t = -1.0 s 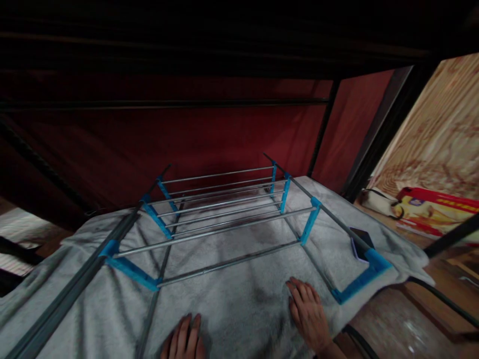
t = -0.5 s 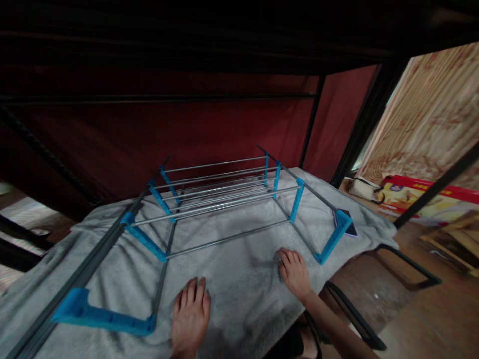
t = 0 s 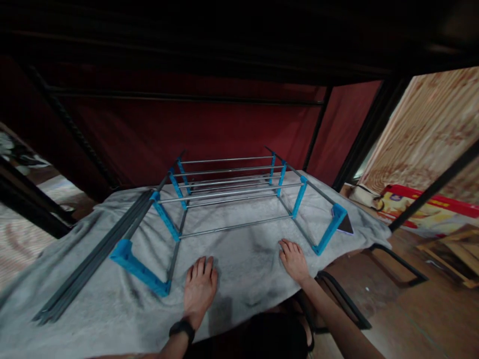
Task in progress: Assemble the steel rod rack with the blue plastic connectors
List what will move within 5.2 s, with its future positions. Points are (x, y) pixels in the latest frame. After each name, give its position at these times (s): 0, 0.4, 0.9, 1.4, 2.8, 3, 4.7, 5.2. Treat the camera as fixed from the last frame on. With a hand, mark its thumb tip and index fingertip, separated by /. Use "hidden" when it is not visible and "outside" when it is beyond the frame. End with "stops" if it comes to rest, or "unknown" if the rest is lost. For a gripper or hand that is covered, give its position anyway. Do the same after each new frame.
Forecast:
left hand: (213, 271)/(212, 260) (213, 272)/(213, 260) (214, 273)/(214, 261) (214, 273)/(214, 262) (186, 292)/(193, 292) (108, 319)/(115, 325) unknown
right hand: (284, 252)/(278, 243) (284, 254)/(279, 245) (283, 254)/(278, 247) (280, 253)/(276, 247) (246, 241)/(242, 243) (246, 243)/(241, 244) (251, 227)/(247, 227) (277, 212)/(274, 208)

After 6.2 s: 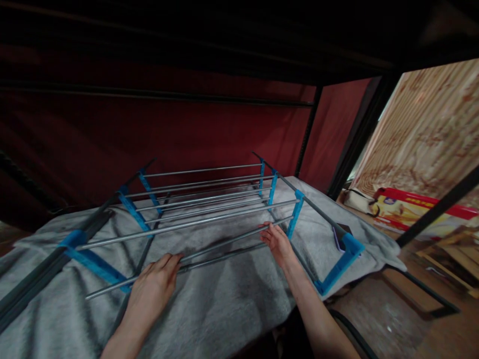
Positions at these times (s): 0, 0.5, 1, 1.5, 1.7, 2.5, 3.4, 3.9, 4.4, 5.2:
steel rod: (204, 251) (204, 240) (202, 242) (205, 242) (205, 242) (224, 236) (223, 238) (217, 240) (221, 238) (223, 235)
left hand: (176, 265)/(183, 257) (192, 245)/(202, 239) (187, 250)/(201, 241) (186, 252)/(204, 241) (187, 251)/(204, 240) (198, 249)/(206, 237) (61, 277)/(100, 265) (57, 266)/(103, 264) (55, 268)/(100, 264) unknown
right hand: (271, 224)/(267, 225) (268, 215)/(268, 217) (267, 216)/(266, 220) (269, 218)/(268, 221) (270, 219)/(270, 221) (235, 230)/(233, 232) (236, 233)/(236, 235) (215, 256)/(215, 261) (212, 246)/(201, 241) (220, 241)/(207, 237)

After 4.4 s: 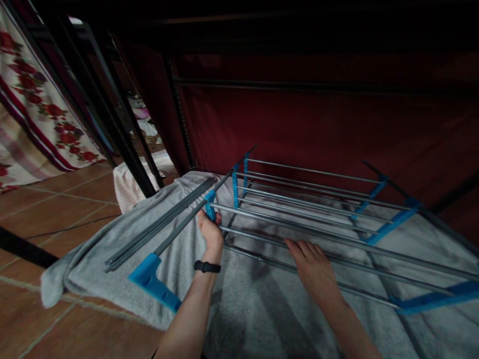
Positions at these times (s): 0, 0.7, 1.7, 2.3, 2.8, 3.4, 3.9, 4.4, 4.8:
right hand: (295, 253)/(285, 241) (305, 253)/(291, 240) (302, 252)/(290, 242) (298, 250)/(289, 240) (298, 256)/(288, 241) (287, 278)/(279, 267) (277, 273)/(270, 266) (271, 271)/(258, 260) (255, 265)/(249, 259)

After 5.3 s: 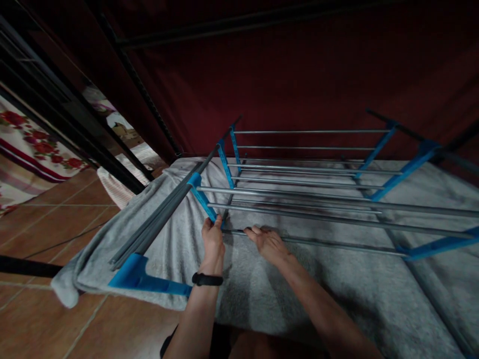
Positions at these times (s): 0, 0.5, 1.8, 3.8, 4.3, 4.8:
steel rod rack with blue connectors: (302, 191) (301, 192) (303, 194) (284, 186) (282, 190) (293, 193)
steel rod: (308, 216) (308, 216) (308, 216) (290, 218) (287, 228) (288, 232)
right hand: (256, 239)/(244, 234) (244, 241)/(239, 235) (232, 231)/(225, 232) (421, 247)/(417, 250) (426, 263)/(419, 263) (409, 262)/(411, 281)

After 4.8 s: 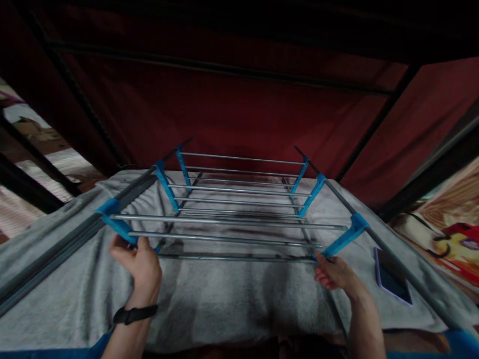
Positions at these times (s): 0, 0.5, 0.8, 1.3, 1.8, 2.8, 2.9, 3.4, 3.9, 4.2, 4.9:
steel rod rack with blue connectors: (239, 206) (240, 206) (242, 204) (248, 203) (249, 204) (245, 208) (240, 206) (243, 204) stops
left hand: (148, 238)/(126, 241) (188, 244)/(188, 239) (246, 254)/(256, 244) (308, 252)/(311, 244) (320, 250)/(322, 247) (323, 257)/(324, 256) (323, 253)/(324, 252) (335, 249)/(329, 244) (334, 244)/(329, 238) stops
right hand: (315, 253)/(318, 267) (317, 256)/(314, 265) (326, 256)/(328, 258) (327, 256)/(320, 251) (327, 255)/(320, 250) (325, 254)/(324, 257) (326, 254)/(322, 254) (330, 254)/(321, 247) (328, 253)/(320, 246) stops

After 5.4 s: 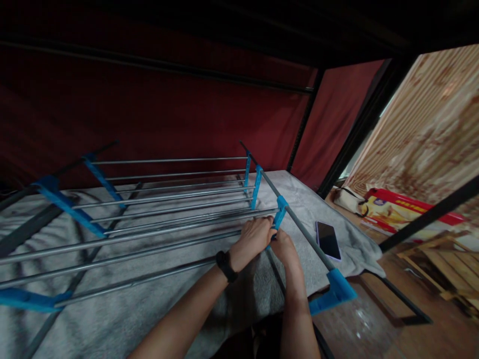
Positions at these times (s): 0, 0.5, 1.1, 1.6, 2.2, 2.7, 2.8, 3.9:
left hand: (274, 232)/(271, 222) (266, 220)/(271, 210) (268, 216)/(274, 210) (266, 217)/(274, 212) (267, 214)/(273, 211) (268, 215)/(273, 213) stops
right hand: (272, 239)/(267, 232) (275, 219)/(275, 205) (277, 215)/(274, 206) (277, 215)/(274, 206) unknown

